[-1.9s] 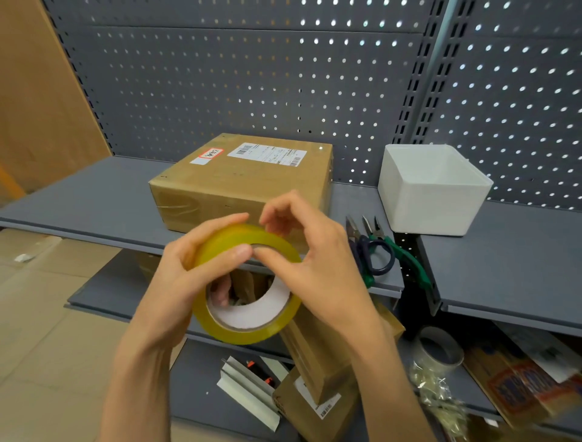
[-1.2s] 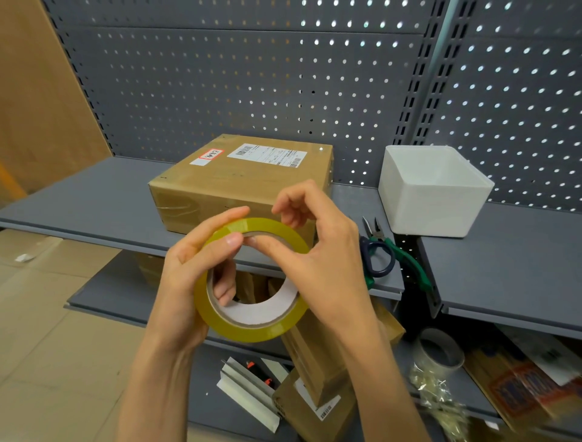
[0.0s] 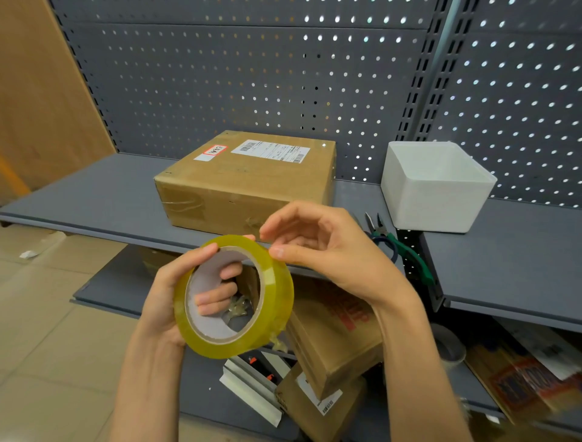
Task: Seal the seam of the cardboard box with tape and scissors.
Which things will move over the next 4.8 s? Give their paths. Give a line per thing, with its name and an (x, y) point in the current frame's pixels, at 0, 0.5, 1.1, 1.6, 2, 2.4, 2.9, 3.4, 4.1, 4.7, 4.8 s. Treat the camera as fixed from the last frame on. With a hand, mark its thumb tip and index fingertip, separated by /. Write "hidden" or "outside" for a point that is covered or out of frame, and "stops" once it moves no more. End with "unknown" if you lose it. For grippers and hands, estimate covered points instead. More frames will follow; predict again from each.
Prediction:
yellow tape roll: (234, 296) (214, 270) (253, 263) (262, 264) (247, 298) (258, 310) (281, 303) (285, 280) (290, 268) (297, 270) (295, 271)
left hand: (233, 245)/(264, 255) (202, 231)/(230, 240) (227, 233)/(247, 230) (313, 273)/(296, 282) (272, 273)/(266, 286) (279, 269)/(280, 291) (298, 251)/(302, 282) (309, 220)/(307, 260) (305, 206)/(280, 234) (313, 208)/(297, 242) (320, 207)/(310, 234)
right hand: (271, 251)/(260, 235) (275, 234)/(250, 221) (290, 215)/(281, 207) (296, 220)/(285, 214) (291, 239)/(278, 228) (296, 223)/(283, 208) (320, 206)/(324, 167) (327, 188)/(328, 163) (316, 181)/(315, 157) (313, 188)/(313, 167) (313, 186)/(313, 174)

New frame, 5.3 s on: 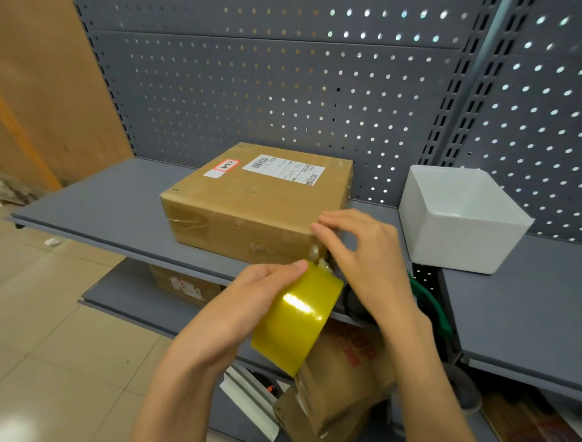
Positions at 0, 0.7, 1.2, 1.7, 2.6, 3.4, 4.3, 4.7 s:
yellow tape roll: (296, 318) (295, 348) (289, 354) (287, 371) (275, 368) stops
dark blue-handled scissors: (356, 304) (356, 304) (356, 304) (356, 304) (356, 304) (354, 294) (371, 284) (381, 357)
left hand: (313, 261)/(324, 287) (310, 282)/(312, 324) (302, 293)/(308, 321) (301, 305)/(299, 350) (294, 311)/(290, 335) (295, 308)/(282, 319) (294, 303)/(300, 296) (296, 302)/(301, 305)
right hand: (313, 226)/(317, 212) (313, 230)/(316, 208) (310, 236)/(316, 205) (310, 237)/(318, 207) (380, 272)/(396, 283) (349, 278)/(392, 261) (347, 280)/(373, 268) (349, 345)/(386, 319)

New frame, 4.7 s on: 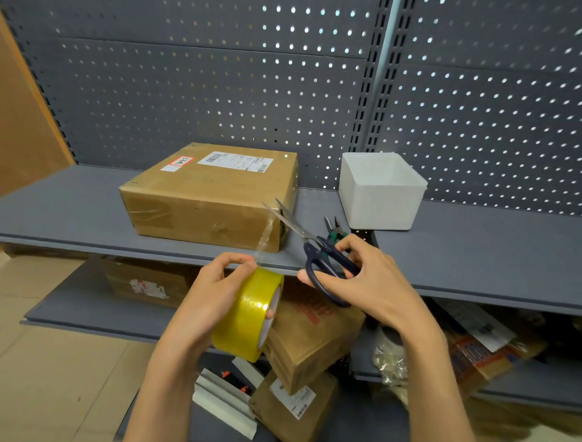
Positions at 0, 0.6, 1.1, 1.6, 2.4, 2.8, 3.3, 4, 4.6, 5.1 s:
yellow tape roll: (247, 313) (252, 318) (250, 318) (238, 314) (191, 299) (154, 280) (81, 222) (60, 211) stops
dark blue-handled scissors: (315, 249) (314, 269) (314, 271) (304, 270) (326, 247) (320, 240) (319, 237) (318, 232) stops
left hand: (257, 259)/(262, 261) (262, 260)/(264, 259) (260, 261)/(262, 260) (249, 259)/(252, 261) (190, 242)/(193, 246) (153, 231)/(150, 233) (89, 196)/(57, 195) (105, 192)/(83, 200) (267, 208)/(265, 197) (272, 208)/(276, 193)
right hand: (300, 274)/(328, 259) (303, 289)/(327, 279) (306, 284)/(324, 285) (298, 283)/(314, 281) (330, 244)/(347, 245) (330, 234)/(338, 243) (306, 193)/(304, 203) (299, 187)/(290, 189) (274, 201)/(265, 184) (269, 202)/(270, 180)

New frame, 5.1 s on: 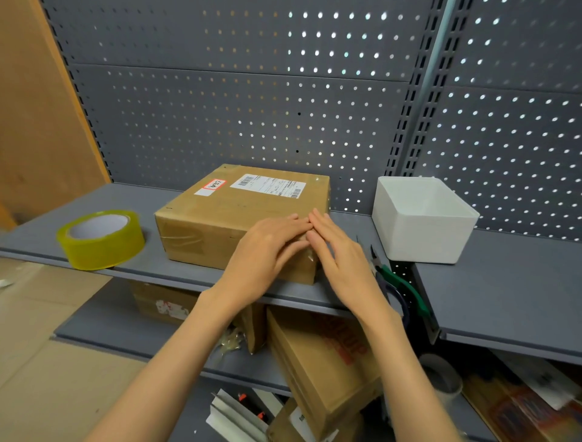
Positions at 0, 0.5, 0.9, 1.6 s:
left hand: (310, 241)/(313, 223) (310, 261)/(311, 222) (304, 237)/(309, 218) (275, 240)/(269, 219)
right hand: (306, 233)/(306, 209) (300, 250)/(310, 208) (308, 237)/(310, 210) (309, 237)/(314, 221)

